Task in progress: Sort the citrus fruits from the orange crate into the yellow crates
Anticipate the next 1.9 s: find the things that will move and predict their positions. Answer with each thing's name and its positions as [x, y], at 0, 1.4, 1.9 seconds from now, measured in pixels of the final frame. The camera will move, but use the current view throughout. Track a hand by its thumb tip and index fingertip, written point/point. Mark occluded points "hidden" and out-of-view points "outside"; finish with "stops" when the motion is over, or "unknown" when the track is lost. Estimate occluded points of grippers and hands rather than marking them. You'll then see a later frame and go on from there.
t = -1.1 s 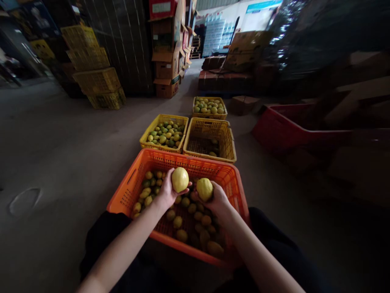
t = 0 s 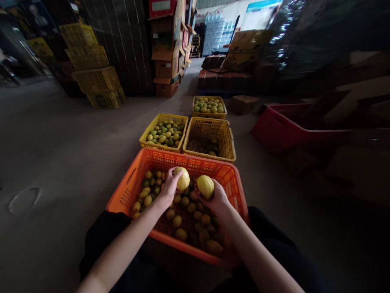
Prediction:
left hand: [182, 170]/[179, 168] [178, 171]/[186, 169] [173, 172]/[182, 170]

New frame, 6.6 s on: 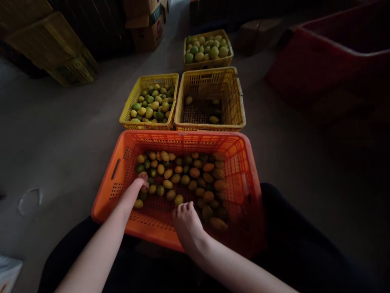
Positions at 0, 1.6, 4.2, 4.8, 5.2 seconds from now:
green lemon: hidden [188, 175] [218, 173] [204, 165] [192, 170]
left hand: [154, 177]/[150, 177] [147, 183]/[145, 180] unknown
right hand: [178, 218]/[177, 211] [185, 180]/[192, 172] [218, 176]/[220, 166] [201, 172]/[210, 166] [183, 174]/[190, 158]

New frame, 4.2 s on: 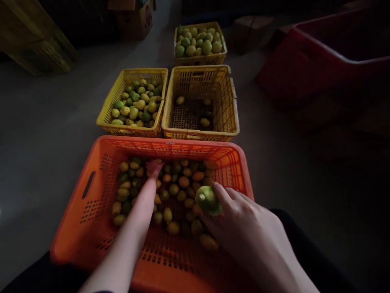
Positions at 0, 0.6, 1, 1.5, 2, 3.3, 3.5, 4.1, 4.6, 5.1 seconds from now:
green lemon: [208, 199] [191, 196] [172, 217] [138, 272] [154, 272] [161, 256] [152, 256] [159, 233] [172, 222] [172, 246]
yellow lemon: hidden hidden [126, 192] [99, 254] [113, 248] [120, 226] [119, 230] [126, 216] [140, 210] [109, 259]
right hand: [207, 204]/[210, 191] [186, 207]/[199, 196] [157, 234]/[172, 193] outside/[136, 230] outside/[152, 227] [158, 268]/[152, 225] [150, 269]/[143, 231] [158, 227]/[145, 218] [177, 205]/[157, 222] [154, 277]/[185, 219]

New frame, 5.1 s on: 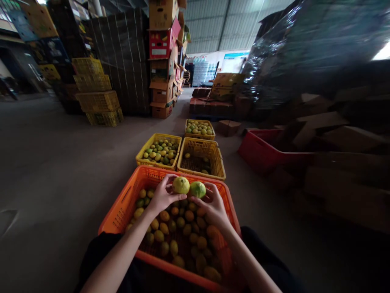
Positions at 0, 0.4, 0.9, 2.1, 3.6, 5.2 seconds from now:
green lemon: [197, 190] [201, 187] [198, 188] [194, 193] [199, 202] [194, 206]
yellow lemon: [181, 186] [184, 186] [182, 186] [173, 187] [170, 195] [168, 196]
left hand: [187, 196]/[178, 180] [189, 196]/[183, 179] [176, 181]/[177, 181] [169, 177]/[177, 181] [166, 186]/[175, 186] [162, 188]/[169, 186]
right hand: [193, 196]/[201, 185] [197, 196]/[204, 184] [203, 189]/[200, 185] [197, 186]/[193, 187] [199, 195]/[196, 195] [195, 197]/[193, 197]

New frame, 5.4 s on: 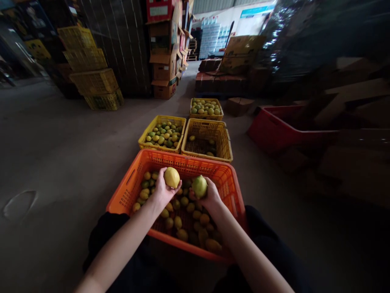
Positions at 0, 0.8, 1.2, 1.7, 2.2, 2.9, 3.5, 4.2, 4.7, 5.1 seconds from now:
green lemon: [199, 186] [199, 187] [199, 188] [197, 183] [198, 184] [197, 183] [202, 174] [202, 173] [201, 168] [203, 167]
yellow lemon: [172, 177] [166, 180] [166, 180] [173, 177] [176, 179] [179, 176] [178, 171] [179, 166] [179, 164] [174, 165]
left hand: [166, 168]/[171, 170] [162, 173]/[167, 171] [162, 170]/[167, 171] [168, 170]/[176, 171] [171, 173]/[179, 173] [175, 169]/[181, 172] [184, 177]/[175, 165] [173, 165]/[176, 160] [170, 164]/[174, 158] [167, 161]/[175, 159]
right hand: [200, 177]/[199, 180] [200, 180]/[198, 180] [199, 180]/[198, 180] [200, 176]/[198, 175] [201, 177]/[198, 177] [197, 178]/[195, 178] [195, 180]/[207, 168] [203, 177]/[206, 168] [207, 174]/[207, 169] [208, 173]/[209, 167]

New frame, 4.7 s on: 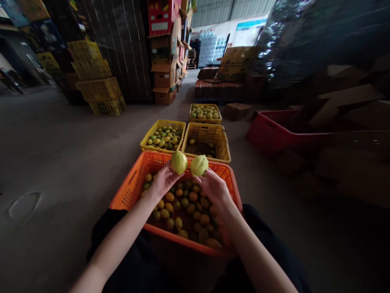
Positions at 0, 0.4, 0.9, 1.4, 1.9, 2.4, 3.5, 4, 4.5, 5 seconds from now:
green lemon: [199, 165] [200, 164] [198, 167] [204, 172] [199, 176] [199, 179] hidden [196, 185] [195, 181] [196, 178]
yellow lemon: [179, 162] [174, 163] [174, 165] [169, 168] [166, 167] [163, 167] [158, 177] [160, 177] [166, 173] [175, 169]
left hand: [170, 162]/[175, 157] [168, 159]/[175, 157] [168, 162]/[175, 160] [164, 161]/[174, 162] [161, 159]/[171, 161] [158, 161]/[167, 162] [154, 171]/[160, 167] [155, 171]/[161, 169] [161, 168]/[172, 169] [174, 162]/[175, 162]
right hand: [204, 171]/[204, 166] [205, 170]/[206, 164] [205, 169]/[203, 162] [209, 165]/[201, 169] [202, 168]/[200, 169] [200, 169]/[197, 172] unknown

